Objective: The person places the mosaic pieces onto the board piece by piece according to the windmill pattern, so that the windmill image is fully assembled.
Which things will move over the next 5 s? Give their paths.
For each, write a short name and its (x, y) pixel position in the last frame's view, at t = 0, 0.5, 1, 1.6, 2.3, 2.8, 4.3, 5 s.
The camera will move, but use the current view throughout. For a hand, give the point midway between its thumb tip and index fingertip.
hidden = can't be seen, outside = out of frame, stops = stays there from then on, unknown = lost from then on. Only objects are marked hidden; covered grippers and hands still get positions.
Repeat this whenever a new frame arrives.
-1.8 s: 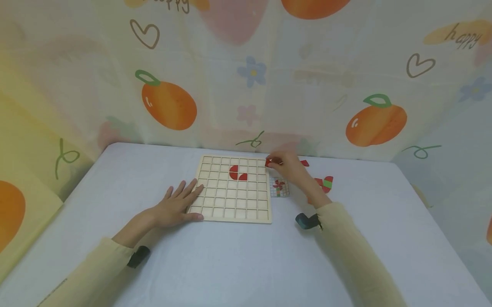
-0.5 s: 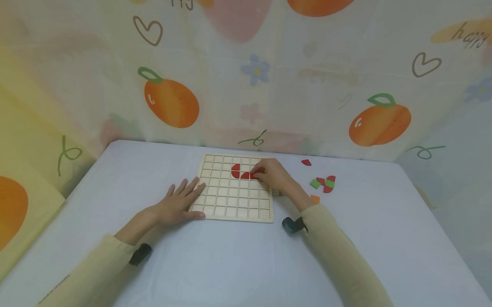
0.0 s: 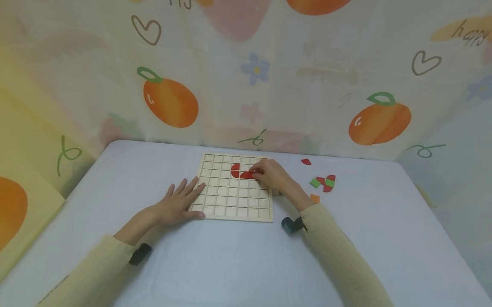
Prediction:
red quarter-circle tile: (306, 161) (306, 161) (306, 161) (306, 162) (305, 163) (306, 166) (297, 165) (292, 163)
right hand: (246, 173) (245, 174) (247, 172) (272, 164) (296, 165) (298, 168) (289, 167) (283, 166)

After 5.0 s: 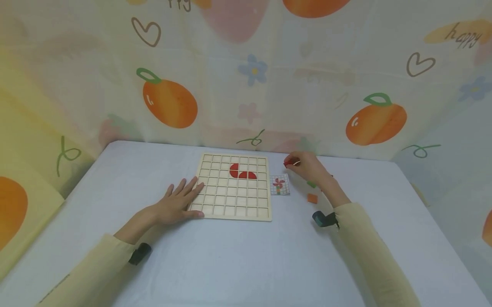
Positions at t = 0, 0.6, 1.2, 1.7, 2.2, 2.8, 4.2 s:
red quarter-circle tile: (290, 163) (283, 165) (271, 167) (258, 174) (245, 180) (241, 182) (242, 183)
right hand: (281, 166) (275, 165) (263, 168) (251, 172) (238, 178) (236, 181) (269, 170)

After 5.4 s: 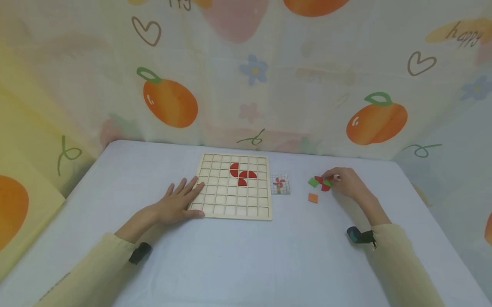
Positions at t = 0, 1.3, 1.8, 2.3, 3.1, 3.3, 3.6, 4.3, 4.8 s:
red quarter-circle tile: (330, 177) (341, 184) (338, 185) (325, 180) (296, 180) (290, 181) (280, 182) (251, 187) (241, 190)
right hand: (322, 179) (333, 184) (330, 183) (319, 179) (292, 180) (286, 181) (277, 182) (247, 186) (238, 188)

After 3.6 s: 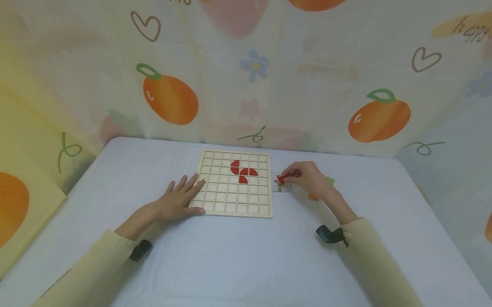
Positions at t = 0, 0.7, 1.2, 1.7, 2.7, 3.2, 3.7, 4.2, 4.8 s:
red quarter-circle tile: (281, 180) (251, 184) (242, 187) stops
right hand: (278, 179) (248, 184) (239, 186) (238, 187) (240, 184) (261, 176) (287, 171) (307, 171) (315, 176)

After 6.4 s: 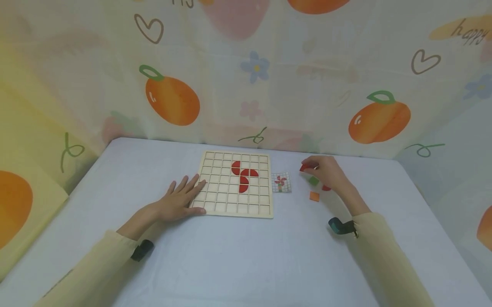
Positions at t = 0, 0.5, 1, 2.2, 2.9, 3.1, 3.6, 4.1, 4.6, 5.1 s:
red quarter-circle tile: (303, 169) (288, 167) (266, 171) (234, 179) stops
right hand: (298, 168) (283, 167) (261, 170) (229, 176) (228, 178) (227, 178) (231, 175) (247, 172) (273, 171) (301, 178)

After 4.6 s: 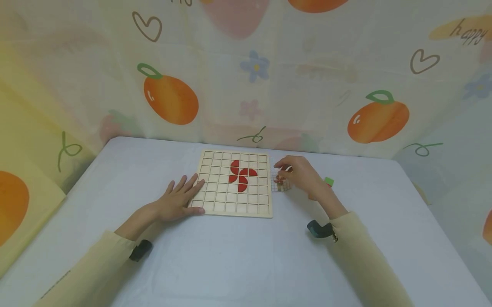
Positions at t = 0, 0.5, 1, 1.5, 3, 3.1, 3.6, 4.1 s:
red quarter-circle tile: (326, 186) (326, 186) (325, 185) (324, 187) (308, 179) (305, 178) (289, 174) (262, 177)
right hand: (272, 171) (300, 177) (318, 186) (318, 189) (303, 179) (299, 178) (283, 173) (256, 177)

